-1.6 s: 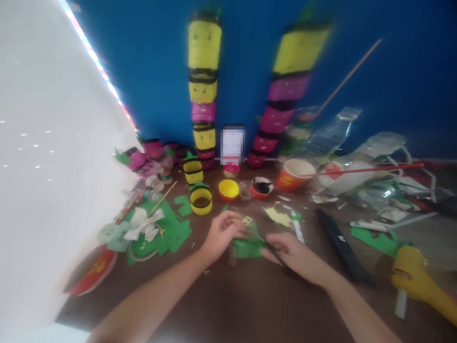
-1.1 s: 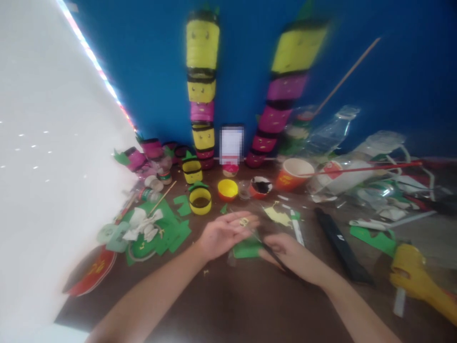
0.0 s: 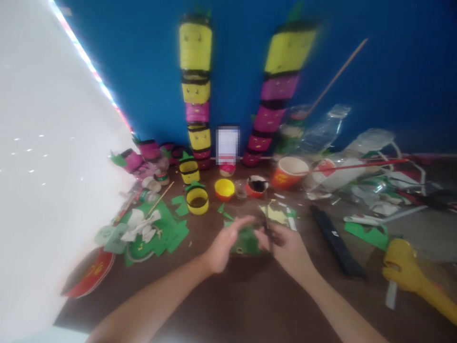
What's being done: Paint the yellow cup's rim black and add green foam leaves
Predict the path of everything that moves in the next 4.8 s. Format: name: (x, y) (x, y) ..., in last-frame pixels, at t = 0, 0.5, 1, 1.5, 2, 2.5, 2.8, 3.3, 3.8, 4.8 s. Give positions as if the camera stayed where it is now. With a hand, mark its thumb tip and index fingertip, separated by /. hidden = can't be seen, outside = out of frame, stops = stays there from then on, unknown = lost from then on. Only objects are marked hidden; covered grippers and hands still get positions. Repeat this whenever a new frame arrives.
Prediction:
black-handled scissors: (268, 229) (254, 246) (250, 243) (246, 239) (255, 230) (257, 228) (262, 224) (264, 232) (262, 234) (258, 238)
small pale yellow foam piece: (240, 251) (240, 251) hidden hidden hidden hidden hidden (243, 229) (245, 229) (237, 215)
left hand: (236, 229)/(253, 219) (232, 226)/(241, 207) (221, 239)/(226, 234) (225, 258)/(225, 261) (236, 220)/(234, 223) (236, 217)/(240, 218) (238, 226)/(242, 221) (245, 228)/(245, 236) (241, 227)/(242, 233) (235, 217)/(237, 221)
right hand: (251, 233)/(258, 236) (242, 253)/(246, 248) (240, 249)/(243, 247) (241, 250)/(243, 247) (251, 240)/(251, 235) (251, 236)/(253, 231) (251, 232)/(255, 230) (251, 236)/(252, 235) unknown

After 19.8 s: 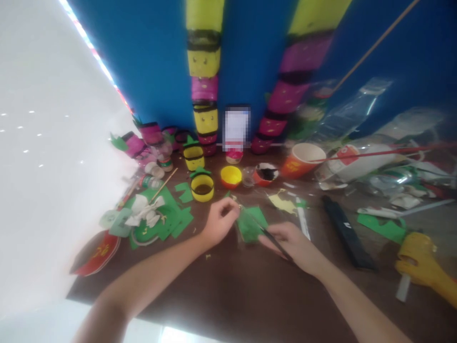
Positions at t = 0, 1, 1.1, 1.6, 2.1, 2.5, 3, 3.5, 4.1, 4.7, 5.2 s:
black-handled scissors: (266, 232) (266, 232) (265, 232) (265, 231) (265, 231) (265, 231) (265, 231) (270, 221) (271, 224) (267, 222) (267, 222)
left hand: (239, 209)/(236, 215) (240, 210)/(238, 216) (240, 210)/(238, 216) (241, 211)/(239, 216) (240, 210)/(238, 215) (240, 210)/(238, 215) (239, 209)/(237, 215) (243, 214)/(244, 218) (244, 216)/(247, 217) (235, 202)/(236, 204) (236, 200)/(233, 201)
right hand: (255, 240)/(278, 249) (255, 240)/(279, 247) (255, 240)/(279, 248) (254, 238)/(279, 250) (254, 238)/(278, 250) (255, 238)/(277, 249) (255, 239)/(277, 250) (260, 226)/(281, 242) (259, 228)/(279, 241) (258, 229)/(276, 241) (258, 228)/(275, 240)

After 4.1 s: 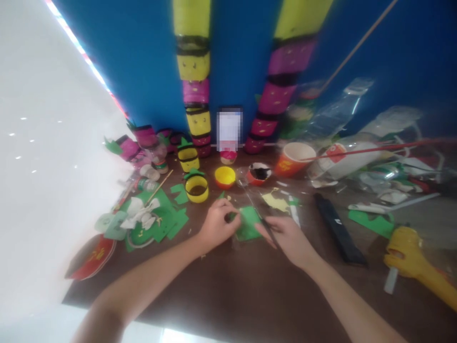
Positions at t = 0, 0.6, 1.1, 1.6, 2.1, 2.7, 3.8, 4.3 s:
small pale yellow foam piece: (228, 197) (229, 198) (230, 199) (238, 199) (237, 199) (240, 200) stops
left hand: (237, 215)/(241, 217) (229, 202)/(230, 204) (230, 199)/(227, 201) (237, 198)/(225, 202) (235, 197)/(225, 202) (237, 199)/(227, 203) (242, 204)/(240, 209) (242, 205)/(239, 209)

